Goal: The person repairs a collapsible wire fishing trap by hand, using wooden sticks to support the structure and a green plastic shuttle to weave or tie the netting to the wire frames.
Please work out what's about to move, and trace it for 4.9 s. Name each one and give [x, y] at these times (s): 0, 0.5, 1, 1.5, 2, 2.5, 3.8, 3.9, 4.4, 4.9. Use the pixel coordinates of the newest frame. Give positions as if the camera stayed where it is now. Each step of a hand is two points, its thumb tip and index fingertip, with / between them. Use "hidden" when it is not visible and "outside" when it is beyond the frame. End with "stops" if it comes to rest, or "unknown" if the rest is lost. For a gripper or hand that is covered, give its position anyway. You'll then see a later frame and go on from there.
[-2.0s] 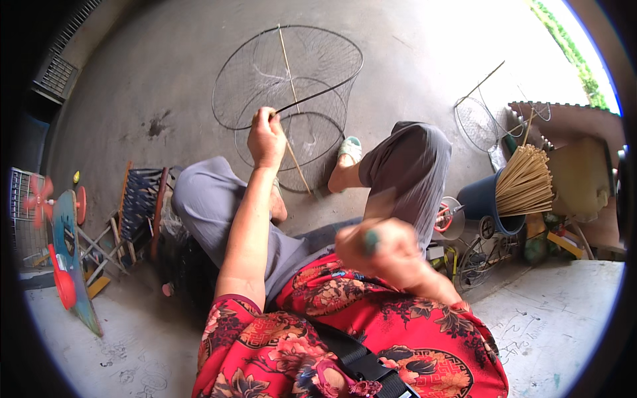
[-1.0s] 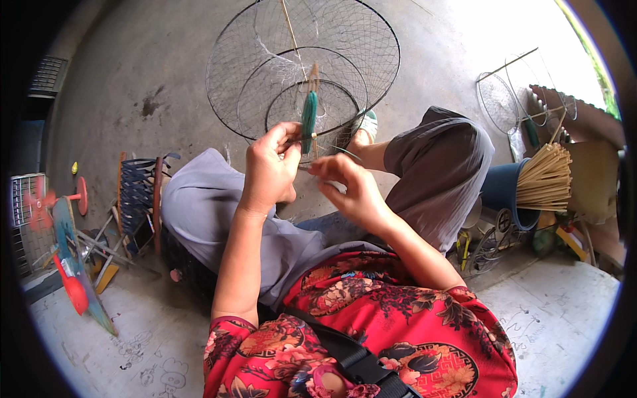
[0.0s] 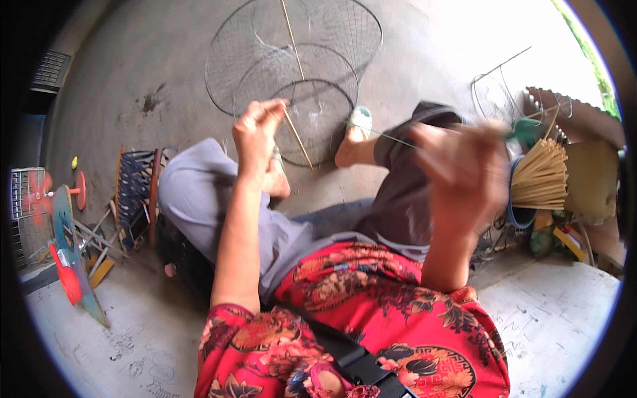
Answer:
collapsible wire net fishing trap: [295, 72] [307, 73] [292, 70] [293, 68] [298, 75] [315, 74] [303, 69] [303, 68] [299, 82] [298, 69]
netting shuttle with green twine: [523, 130] [348, 161] [303, 111] [312, 148] [541, 153] [398, 168] [357, 111] [353, 90] [404, 229] [311, 154]
left hand: [274, 110]/[273, 107] [292, 126]/[291, 119] [281, 129]/[285, 115] [278, 135]/[290, 110] [285, 112]/[281, 109] [303, 126]/[301, 121] [297, 133]/[301, 120] [300, 129]/[300, 122] [290, 124]/[287, 119] [284, 129]/[284, 120]
right hand: [393, 145]/[385, 160] [337, 185]/[348, 184] [306, 142]/[314, 132] [302, 154]/[315, 146] [455, 170]/[427, 177] [378, 190]/[385, 186] [324, 127]/[334, 120] [350, 89]/[351, 92] [379, 231]/[382, 229] [305, 176]/[314, 172]

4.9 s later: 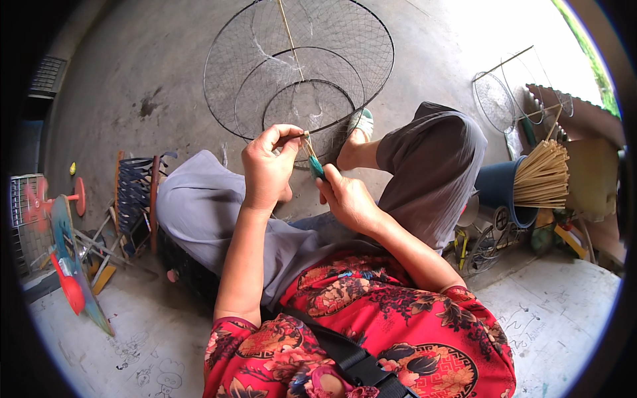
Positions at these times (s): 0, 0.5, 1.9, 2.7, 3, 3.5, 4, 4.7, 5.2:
collapsible wire net fishing trap: [299, 75] [287, 73] [293, 78] [316, 82] [316, 82] [316, 82] [316, 82] [316, 82] [305, 74]
netting shuttle with green twine: [315, 163] [351, 92] [439, 111] [363, 198] [178, 203] [175, 205] [196, 222] [361, 158] [313, 152]
red-handled scissors: [467, 209] [467, 209] [467, 209] [467, 209] [452, 194] [518, 208] [355, 184] [463, 213] hidden
left hand: [286, 139]/[287, 130] [295, 149]/[283, 121] [292, 133]/[290, 126] [342, 225]/[341, 196] [201, 209]/[222, 184] [188, 231]/[210, 199] [226, 257]/[251, 229] [345, 184]/[355, 186] [327, 205]/[321, 195]
right hand: [309, 186]/[318, 181] [338, 89]/[331, 93] [421, 108]/[398, 115] [411, 186]/[435, 163] [451, 190]/[465, 195] [511, 215]/[500, 181] [368, 184]/[329, 198] [460, 187]/[468, 182] [323, 139]/[310, 121]

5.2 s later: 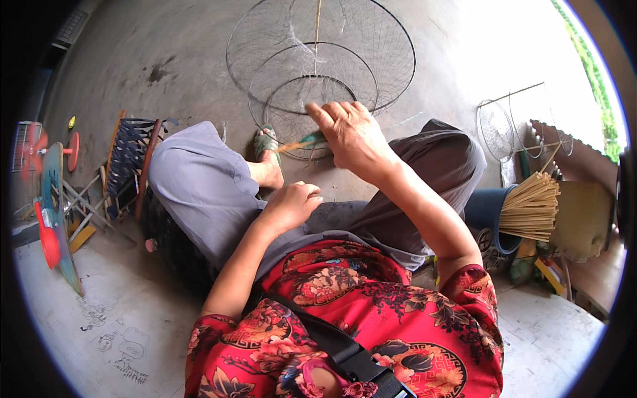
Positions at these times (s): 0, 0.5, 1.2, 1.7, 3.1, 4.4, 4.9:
collapsible wire net fishing trap: [318, 68] [336, 65] [316, 81] [308, 80] [309, 78] [311, 97] [311, 109]
netting shuttle with green twine: [311, 139] [468, 28] [471, 57] [468, 57] [457, 57] [422, 148] [412, 162]
left hand: [312, 196]/[309, 186] [226, 130]/[213, 122] [178, 104]/[181, 90] [164, 105]/[165, 88] [164, 82]/[164, 69] [309, 181]/[304, 178] [300, 184]/[293, 176]
right hand: [322, 129]/[314, 110] [434, 33]/[425, 33] [446, 58]/[437, 59] [441, 59]/[432, 57] [429, 58]/[419, 58] [394, 141]/[389, 146] [386, 155]/[378, 161]

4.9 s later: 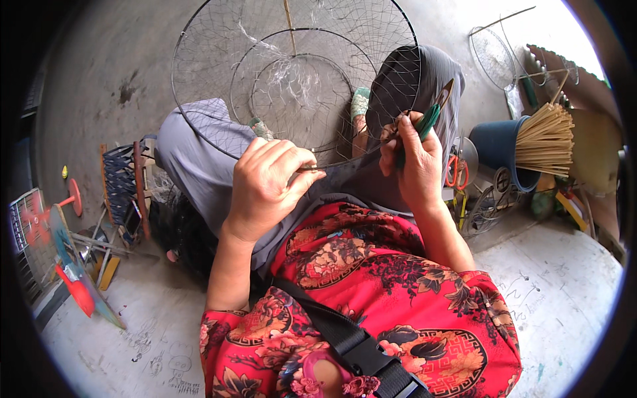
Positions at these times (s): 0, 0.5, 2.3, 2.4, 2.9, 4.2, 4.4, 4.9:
collapsible wire net fishing trap: [296, 80] [357, 71] [323, 78] [318, 93] [336, 109] [341, 99] [341, 102] [338, 94]
netting shuttle with green twine: [428, 119] [488, 149] hidden hidden [475, 213] [454, 189] [415, 198] [499, 182]
curved knife with wooden handle: hidden hidden [447, 224] [455, 225] [478, 180] [404, 173] [365, 186] [485, 144]
left hand: [306, 171]/[296, 166] [339, 174]/[345, 164] [309, 182]/[303, 179] [319, 193]/[310, 193] [360, 204]/[356, 196] [363, 198]/[364, 194] [366, 201]/[366, 195] [339, 200]/[339, 196]
right hand: [397, 115]/[389, 123] [474, 142]/[469, 144] [436, 216]/[437, 222] [445, 219]/[445, 227] [456, 208]/[461, 204] [429, 216]/[422, 192] [399, 205]/[393, 179] [465, 206]/[456, 197]

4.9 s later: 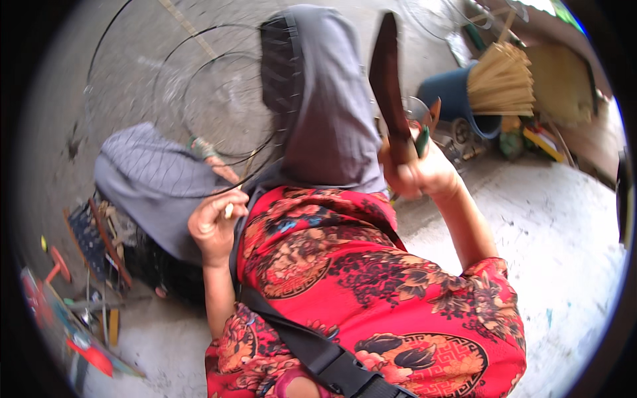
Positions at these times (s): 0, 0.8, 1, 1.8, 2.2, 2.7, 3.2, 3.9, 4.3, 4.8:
collapsible wire net fishing trap: [194, 95] [223, 70] [217, 62] [168, 90] stops
netting shuttle with green twine: [424, 137] [405, 105] [384, 88] [315, 188] [257, 190] [319, 96] [277, 170] [260, 195] [287, 150] [379, 111]
curved knife with wooden handle: [391, 95] [438, 124] [438, 124] hidden hidden hidden hidden hidden hidden hidden
left hand: [231, 201]/[233, 196] [257, 197]/[252, 187] [263, 201]/[256, 191] [262, 193]/[246, 154] [227, 201]/[221, 189] [233, 217]/[234, 218] [217, 180]/[216, 171] [218, 182]/[215, 173] [165, 203]/[168, 193] [180, 226]/[184, 223]
right hand: [380, 176]/[369, 166] [399, 107]/[404, 105] [373, 89]/[380, 91] [292, 175]/[279, 151] [236, 196]/[222, 180] [252, 133]/[239, 136] [241, 180]/[231, 167] [247, 189]/[226, 173] [247, 184]/[230, 168] [359, 140]/[340, 136]

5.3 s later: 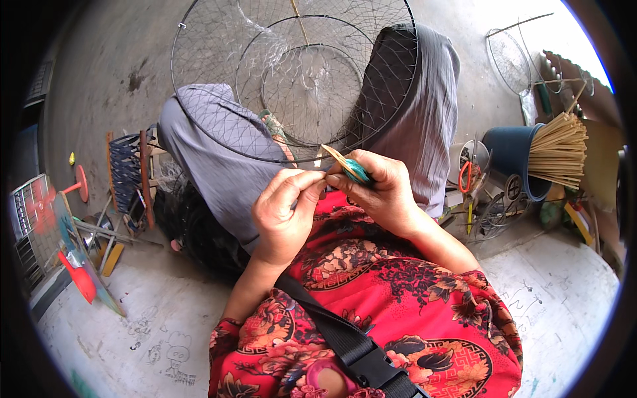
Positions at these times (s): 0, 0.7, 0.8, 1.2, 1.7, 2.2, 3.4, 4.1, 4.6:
collapsible wire net fishing trap: [295, 68] [312, 52] [315, 47] [321, 33] [317, 39] [292, 44] [315, 35] [331, 39] [324, 44]
netting shuttle with green twine: [352, 168] [409, 120] [411, 115] [412, 113] [423, 122] [405, 79] [341, 138] [400, 64] [349, 153]
left hand: [313, 183]/[308, 175] [312, 153]/[306, 147] [314, 148]/[309, 141] [314, 143]/[316, 135] [332, 130]/[331, 126] [328, 120]/[323, 115] [315, 125]/[319, 110] [324, 123]/[325, 109] [316, 114]/[319, 107]
right hand: [322, 184]/[326, 172] [381, 115]/[360, 123] [383, 113]/[361, 122] [381, 110]/[361, 122] [393, 121]/[386, 124] [373, 81]/[364, 96] [330, 157]/[333, 140] [364, 76]/[364, 57] [359, 156]/[358, 142]

